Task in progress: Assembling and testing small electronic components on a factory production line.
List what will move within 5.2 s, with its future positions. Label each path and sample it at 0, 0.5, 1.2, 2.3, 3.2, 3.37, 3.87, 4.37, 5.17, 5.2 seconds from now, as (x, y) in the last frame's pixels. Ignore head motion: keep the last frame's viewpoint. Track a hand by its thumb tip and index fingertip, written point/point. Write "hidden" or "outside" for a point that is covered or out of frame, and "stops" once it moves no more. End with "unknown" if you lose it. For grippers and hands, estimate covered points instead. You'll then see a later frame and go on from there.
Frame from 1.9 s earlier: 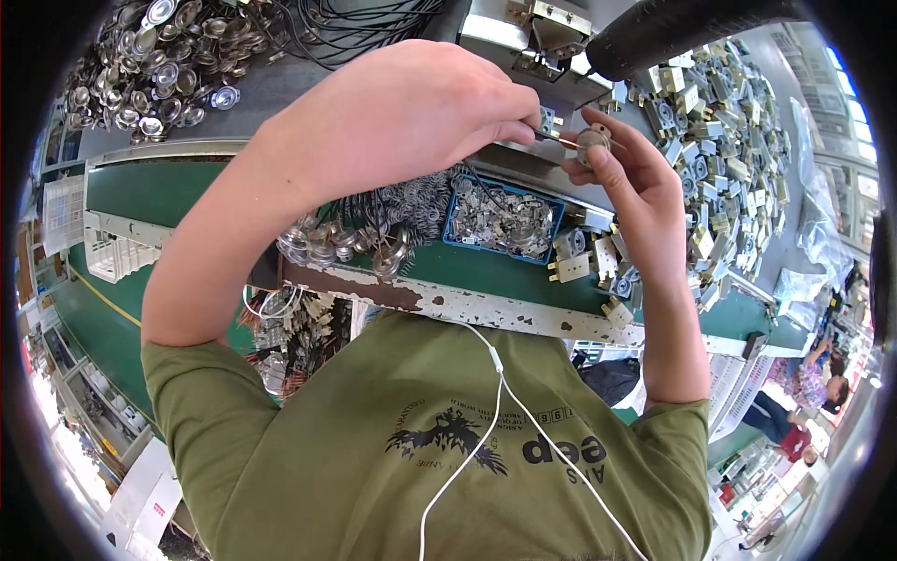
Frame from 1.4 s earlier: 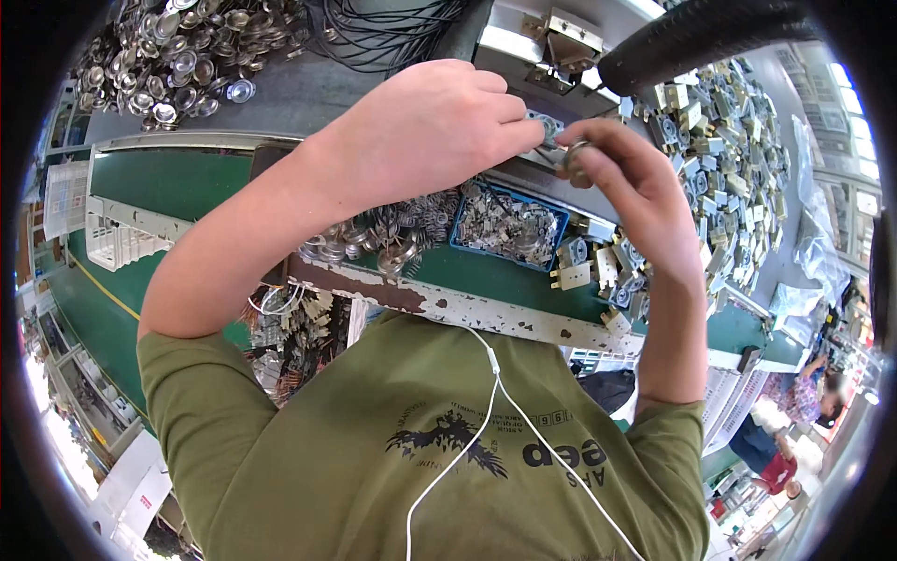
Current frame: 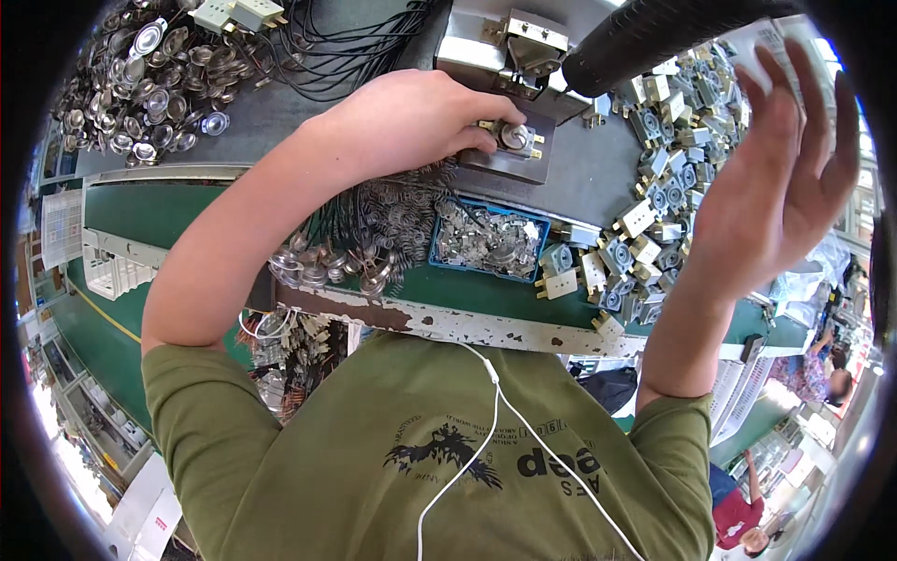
black electric screwdriver: (659, 31) (737, 78) (721, 22) (694, 10) (692, 75) (688, 74) (653, 91) (710, 107) outside outside
left hand: (487, 144)/(506, 122) (490, 150)/(491, 122) (489, 148)/(495, 128) (489, 146)/(493, 129) (492, 144)/(495, 122) (491, 142)/(500, 119) (476, 146)/(495, 122) (461, 264)/(458, 259) (475, 262)/(481, 251) (475, 259)/(482, 249)

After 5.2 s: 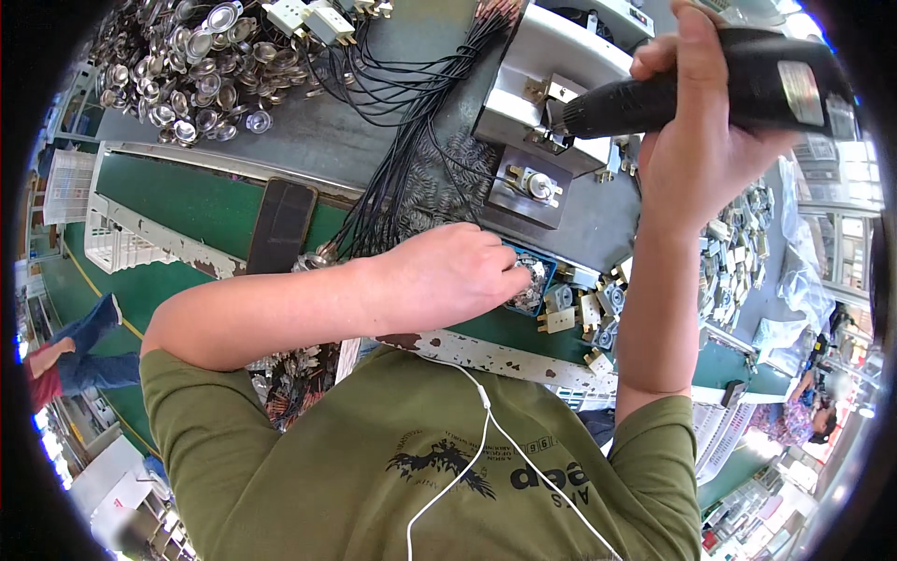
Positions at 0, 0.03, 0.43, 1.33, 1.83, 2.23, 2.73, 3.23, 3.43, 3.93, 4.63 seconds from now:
black electric screwdriver: (715, 87) (707, 80) (646, 65) (688, 125) (629, 105) (643, 113) (657, 108) (701, 106) stops
thermostat body with brass terminals: (534, 185) (534, 185) (534, 185) (534, 185) (534, 185) (534, 185) (534, 185) (531, 210) hidden hidden hidden
metal sensor disc with black lead: (538, 182) (538, 182) (538, 182) (538, 182) (538, 182) (538, 182) (538, 182) (524, 205) hidden hidden hidden
thermostat body with brass terminals: hidden hidden hidden hidden hidden hidden hidden hidden hidden (689, 192) (534, 182)
left hand: (488, 292)/(495, 283) (489, 289)/(496, 281) (514, 201)/(508, 185) (502, 191)/(506, 185) (503, 190)/(502, 182) (513, 187)/(503, 163) (511, 197)/(509, 172) (506, 205)/(529, 187) (405, 2)/outside (470, 213)/(475, 205) (439, 246)/(455, 243)
right hand: (689, 32)/(694, 26) (683, 30)/(688, 20) outside (616, 66)/(676, 47) (577, 52)/(656, 10) (623, 73)/(634, 54) (616, 52)/(643, 30) (736, 148)/(805, 158) (679, 170)/(671, 134) (706, 196)/(687, 158) (536, 201)/(536, 174)

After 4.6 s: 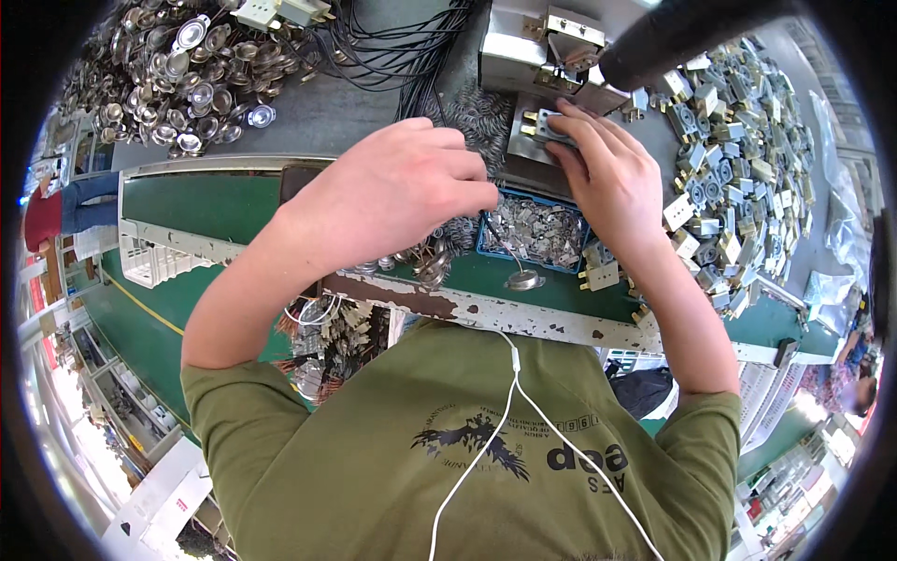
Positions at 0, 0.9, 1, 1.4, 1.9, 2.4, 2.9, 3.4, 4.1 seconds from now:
metal sensor disc with black lead: (523, 280) (523, 274) (523, 273) (532, 272) (568, 256) (585, 253) (586, 243) (615, 177) (606, 153)
small coil spring: hidden (487, 117) (486, 121) (513, 115) (551, 128) (556, 129) (556, 129) hidden hidden
left hand: (458, 209)/(475, 203) (460, 217)/(478, 211) (461, 217)/(480, 210) (471, 217)/(485, 209) (507, 206)/(506, 200) (514, 206)/(519, 195) (507, 199)/(518, 185) (536, 161)/(542, 146) (533, 151)/(540, 135)
right hand: (559, 149)/(554, 119) (508, 127)/(508, 109) (509, 129)/(512, 111) (534, 125)/(546, 115) (576, 137)/(572, 124) (652, 182)/(657, 135) (664, 217)/(662, 182) (602, 189)/(605, 150) (613, 157)/(595, 115)

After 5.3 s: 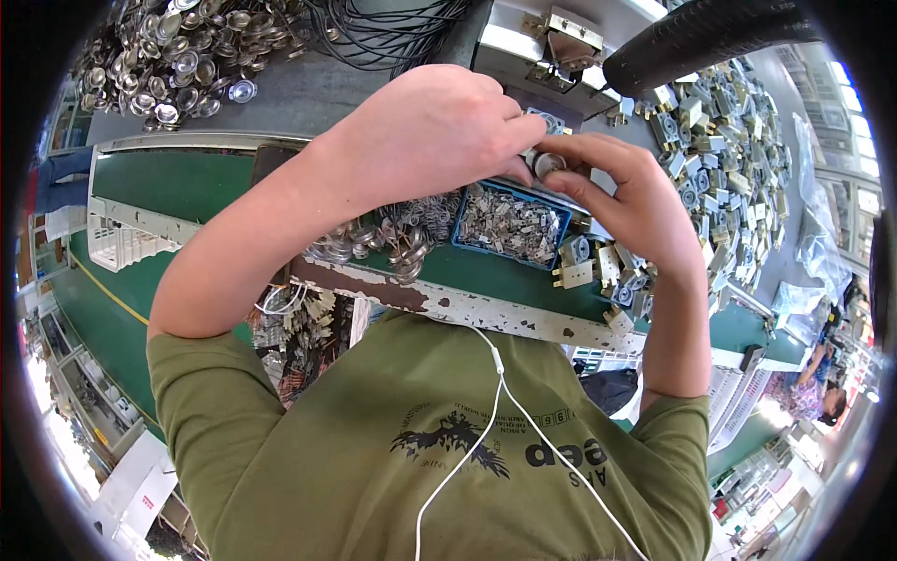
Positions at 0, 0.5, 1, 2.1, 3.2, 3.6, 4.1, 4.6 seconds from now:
black electric screwdriver: (701, 38) (701, 38) (701, 38) (739, 27) (708, 4) (723, 14) (746, 93) (722, 88)
metal sensor disc with black lead: (548, 165) (544, 169) (546, 126) stops
left hand: (516, 174)/(499, 136) (512, 169)/(507, 142) (522, 131)/(534, 111) (515, 137)/(535, 119) stops
right hand: (552, 188)/(540, 140) (555, 192)/(540, 146) (779, 110)/(794, 70) unknown

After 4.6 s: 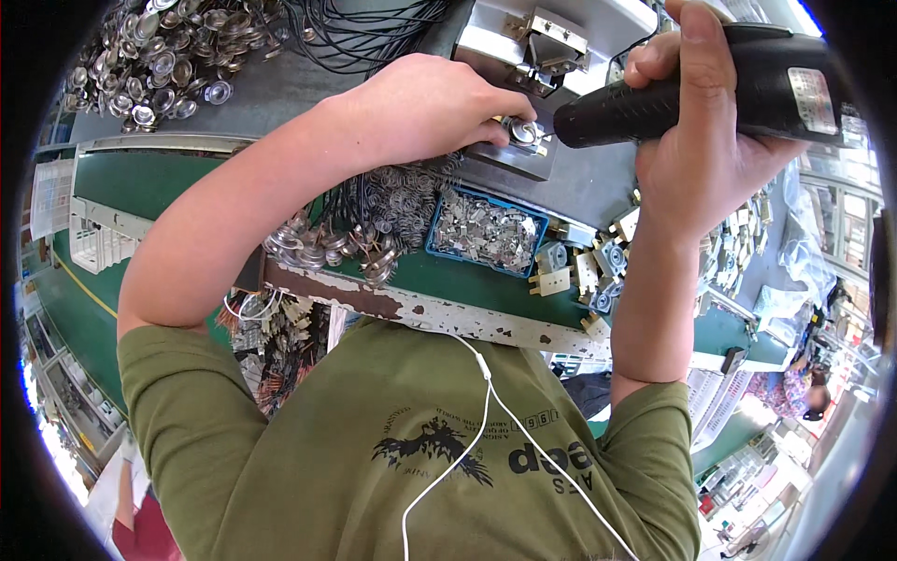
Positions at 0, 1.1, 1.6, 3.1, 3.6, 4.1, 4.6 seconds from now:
black electric screwdriver: (715, 95) (702, 130) (767, 151) (704, 7) outside (717, 62) (694, 60)
left hand: (495, 144)/(516, 121) (503, 150)/(529, 128) (487, 238)/(488, 231) (495, 228)/(515, 216) (498, 193)/(503, 184) (497, 140)/(494, 125) (487, 140)/(489, 126)
right hand: (688, 12)/(697, 15) (696, 62)/(715, 45) (807, 120)/(819, 117) unknown

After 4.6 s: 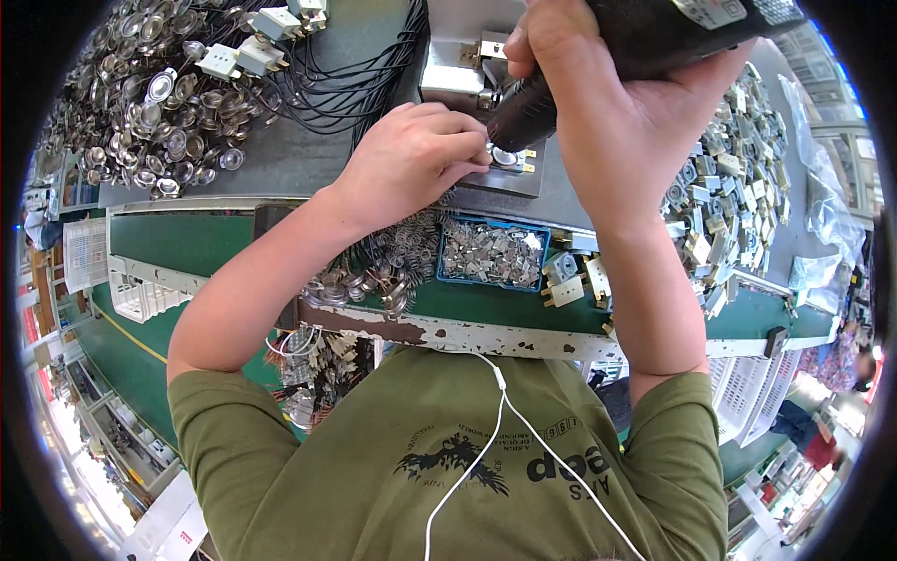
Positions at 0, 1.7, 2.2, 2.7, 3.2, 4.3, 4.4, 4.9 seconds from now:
black electric screwdriver: (638, 42) (709, 40) (588, 21) stops
thermostat body with brass terminals: (509, 160) (511, 179) hidden hidden hidden hidden hidden hidden
metal sensor disc with black lead: (503, 154) (499, 177) hidden hidden hidden hidden hidden hidden
thermostat body with brass terminals: hidden hidden hidden (671, 122) (574, 158) (492, 159) (503, 153) (503, 153)
left hand: (477, 168)/(475, 156) (493, 184)/(516, 159) (322, 24)/outside (404, 143)/(401, 127) (412, 141)/(418, 122) (386, 135)/(392, 113) (366, 180)/(379, 162) (342, 268)/(375, 233)
right hand: outside outside (658, 108)/(657, 79) (699, 141)/(676, 95) (590, 170)/(578, 107) (490, 188)/(472, 169) (444, 233)/(428, 213) (406, 246)/(415, 237)

